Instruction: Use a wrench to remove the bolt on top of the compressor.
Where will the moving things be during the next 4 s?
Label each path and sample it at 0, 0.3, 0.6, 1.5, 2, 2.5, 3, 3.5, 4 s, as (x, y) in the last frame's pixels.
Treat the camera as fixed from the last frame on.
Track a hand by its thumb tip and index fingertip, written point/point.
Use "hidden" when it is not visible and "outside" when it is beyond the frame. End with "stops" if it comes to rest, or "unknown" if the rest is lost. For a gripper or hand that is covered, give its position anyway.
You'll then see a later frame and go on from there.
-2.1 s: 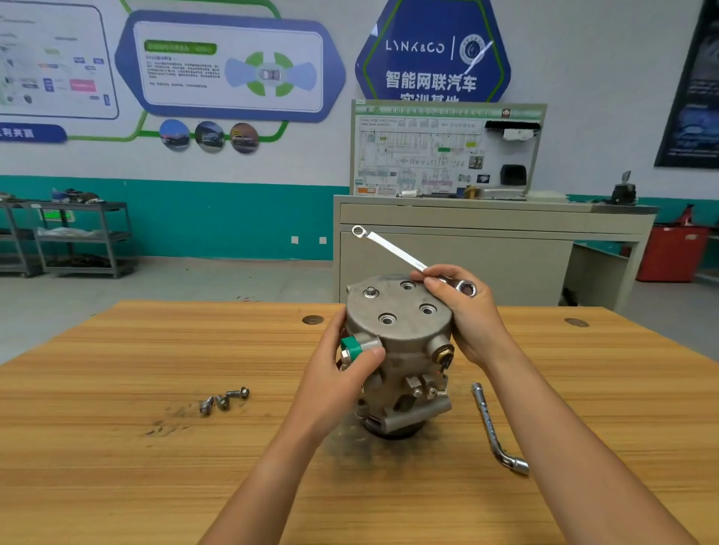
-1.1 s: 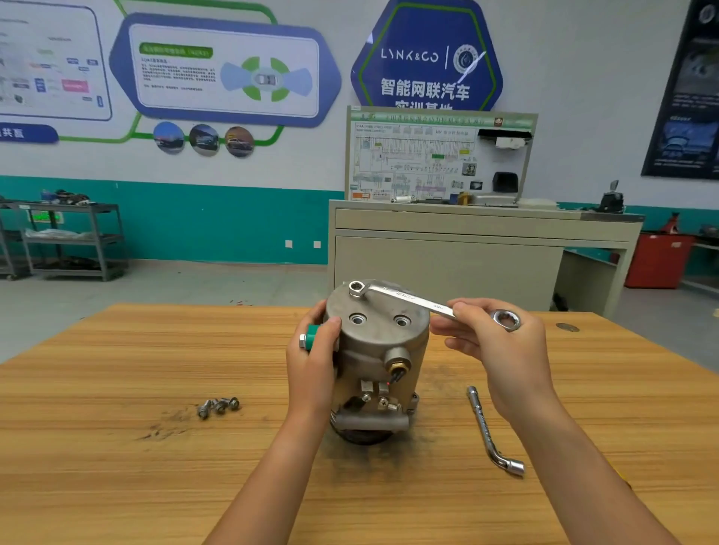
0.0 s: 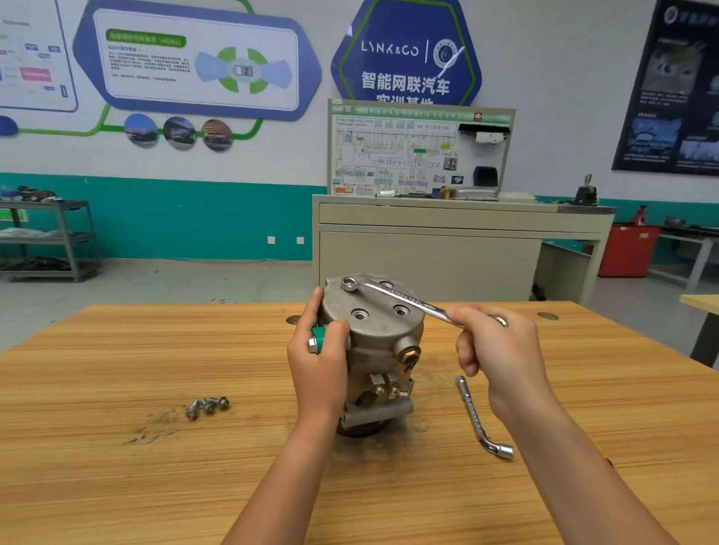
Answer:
silver metal compressor with pulley: (374, 354) (371, 356) (371, 355) (363, 354) (357, 355) (361, 350) (358, 350) (375, 349) (366, 351)
silver double ring wrench: (424, 306) (420, 309) (420, 292) (413, 302) (416, 279) (346, 257) (374, 308) (375, 248) (391, 297)
short silver flange bolt: (349, 284) (343, 287) (340, 286) (336, 287) (339, 284) (355, 286) (335, 272) (373, 282) (344, 268)
left hand: (342, 322)/(323, 283) (336, 324)/(318, 287) (341, 321)/(319, 286) (329, 324)/(320, 281) (313, 321)/(319, 280) (319, 319)/(333, 281) (315, 317)/(330, 282) (344, 309)/(356, 274) (325, 320)/(333, 283)
right hand: (449, 308)/(440, 315) (447, 312)/(439, 317) (450, 286)/(439, 282) (449, 301)/(438, 295) (449, 269)/(443, 267) (319, 227)/(330, 203) (393, 333)/(377, 335) (330, 215)/(350, 210) (433, 302)/(404, 312)

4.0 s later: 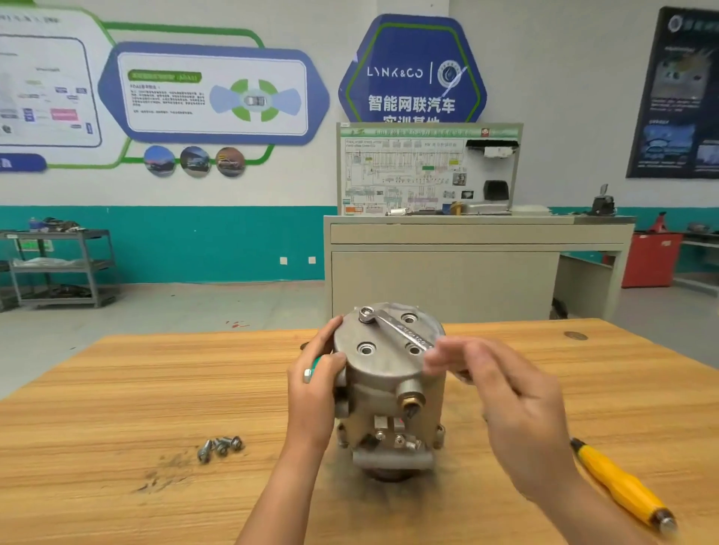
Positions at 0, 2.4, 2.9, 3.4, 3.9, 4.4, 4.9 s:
silver metal compressor with pulley: (389, 390) hidden hidden (385, 383) (393, 393) (401, 402) (420, 368)
silver double ring wrench: (417, 338) (311, 328) (313, 358) (400, 365) (416, 285) (334, 273) (387, 359)
short silver flange bolt: (367, 315) (384, 315) (365, 318) (378, 317) (360, 316) (371, 315) (391, 313)
right hand: (465, 344)/(432, 354) (209, 382)/(185, 360) (243, 412)/(242, 392) (387, 400)/(387, 405) (449, 268)/(449, 276) (326, 249)/(322, 254) (315, 394)/(361, 420)

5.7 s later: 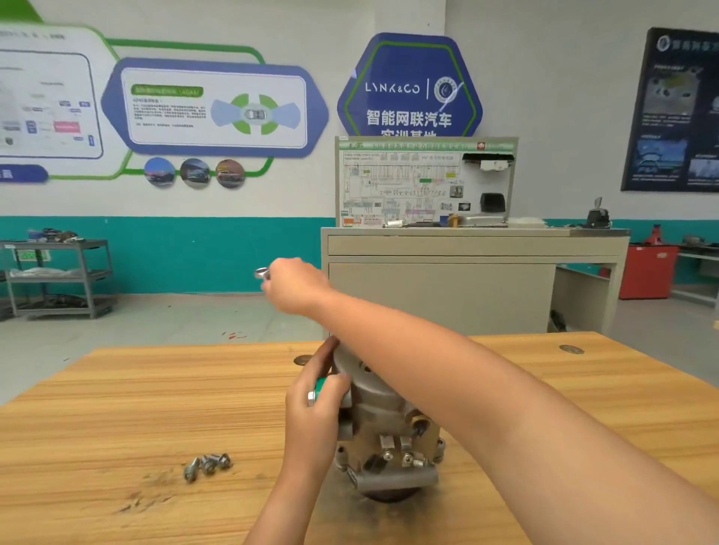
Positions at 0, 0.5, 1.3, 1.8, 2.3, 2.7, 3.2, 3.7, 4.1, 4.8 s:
silver metal compressor with pulley: (385, 420) (389, 410) (386, 392) (391, 412) (401, 391) (389, 411) (394, 418) (385, 409) (391, 408) (371, 408)
silver double ring wrench: (292, 290) (433, 351) (302, 355) (405, 283) (332, 366) (430, 295) (284, 294) (444, 317) (374, 286) (379, 370)
short silver flange bolt: (363, 329) (362, 330) (361, 327) (378, 327) (361, 325) (378, 326) (373, 326) (366, 326) (375, 328) (353, 326)
left hand: (344, 377)/(355, 338) (335, 378)/(342, 333) (292, 390)/(316, 379) (345, 375)/(352, 329) (334, 366)/(343, 330) (342, 376)/(353, 331) (355, 363)/(371, 346) (334, 374)/(346, 331) (345, 375)/(350, 328) (335, 371)/(335, 333)
right hand: (275, 277)/(274, 287) (452, 340)/(445, 344) (186, 393)/(210, 396) (414, 256)/(418, 257) (252, 408)/(276, 418) (462, 272)/(467, 258) (250, 279)/(248, 275) (483, 305)/(494, 288) (369, 265)/(367, 271) (387, 398)/(397, 406)

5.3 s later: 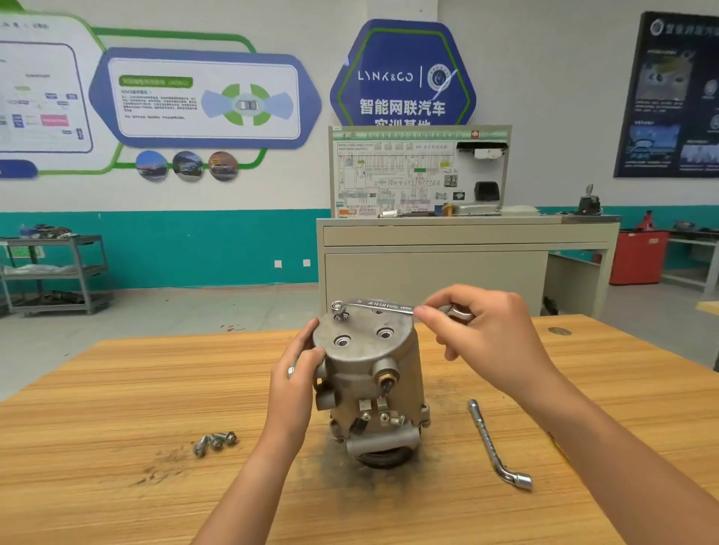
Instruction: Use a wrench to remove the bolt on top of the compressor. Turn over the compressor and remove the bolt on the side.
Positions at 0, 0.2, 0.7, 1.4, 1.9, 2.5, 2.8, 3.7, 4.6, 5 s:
silver double ring wrench: (402, 309) (408, 309) (411, 316) (532, 430) (511, 435) hidden hidden hidden hidden (503, 431)
short silver flange bolt: (339, 311) (345, 309) (349, 313) (349, 313) (349, 313) (351, 313) (345, 312) (179, 445) (183, 449) (183, 449)
left hand: (318, 345)/(323, 312) (320, 346)/(325, 313) (330, 343)/(328, 311) (318, 348)/(323, 314) (328, 346)/(330, 313) (350, 305)/(351, 300) (351, 293)/(347, 297) (165, 440)/(178, 441) (331, 362)/(319, 334) (314, 362)/(328, 331)
right hand: (416, 309)/(419, 317) (426, 305)/(432, 319) (432, 321)/(435, 331) (526, 434)/(527, 431) (508, 441)/(504, 437) (377, 329)/(374, 305) (374, 329)/(370, 307) (380, 328)/(374, 310) (404, 324)/(378, 324) (423, 345)/(385, 336)

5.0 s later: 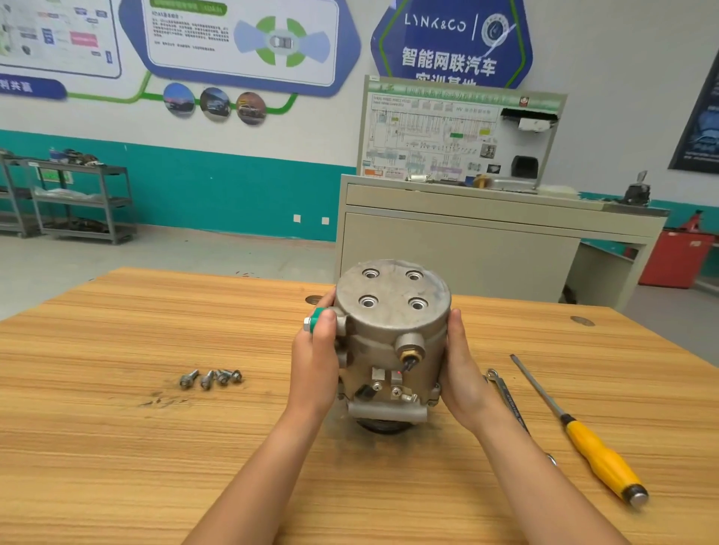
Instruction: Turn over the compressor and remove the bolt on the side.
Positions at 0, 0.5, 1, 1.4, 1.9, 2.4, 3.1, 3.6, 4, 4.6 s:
silver metal compressor with pulley: (391, 346) (350, 381) (388, 376) (383, 365) (361, 357) (364, 341) (374, 326) (378, 329) (375, 331) (359, 333)
left hand: (328, 310)/(346, 282) (249, 334)/(303, 308) (348, 343)/(329, 300) (360, 296)/(356, 266) (333, 282)/(329, 258) (344, 251)/(342, 259) (377, 257)/(357, 250) (391, 263)/(365, 254) (386, 264)/(364, 261) (357, 268)/(347, 276)
right hand: (448, 309)/(404, 297) (413, 362)/(385, 300) (474, 358)/(455, 306) (457, 319)/(436, 291) (412, 283)/(399, 275) (413, 264)/(401, 268) (399, 265)/(406, 258) (415, 266)/(404, 273) (417, 267)/(402, 267) (386, 267)/(379, 269)

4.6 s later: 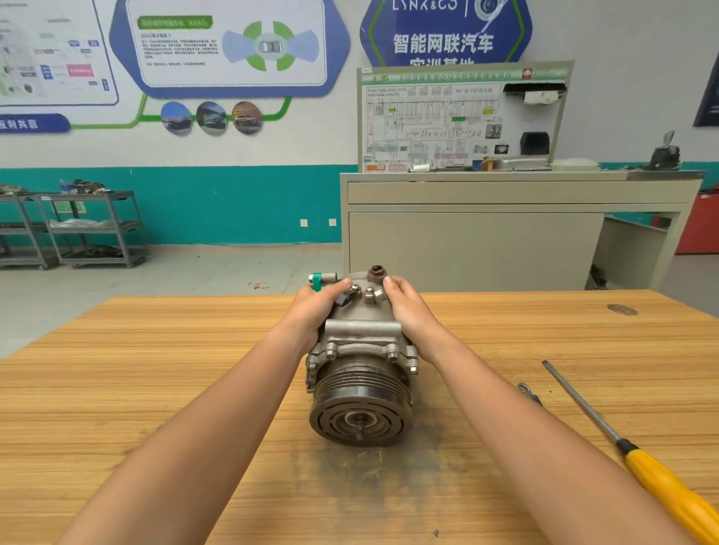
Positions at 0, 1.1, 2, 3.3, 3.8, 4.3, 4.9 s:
silver metal compressor with pulley: (361, 355) (363, 353) (361, 354) (357, 386) (337, 473) (355, 397) (373, 374)
left hand: (351, 279)/(341, 290) (344, 279)/(305, 280) (318, 339)/(309, 339) (305, 359)/(317, 331) (254, 425)/(295, 388) (302, 359)/(304, 388) (305, 311)/(318, 360)
right hand: (385, 275)/(378, 277) (390, 278)/(363, 301) (399, 338)/(411, 342) (391, 366)/(424, 380) (380, 443)/(437, 465) (409, 294)/(419, 378) (440, 312)/(423, 349)

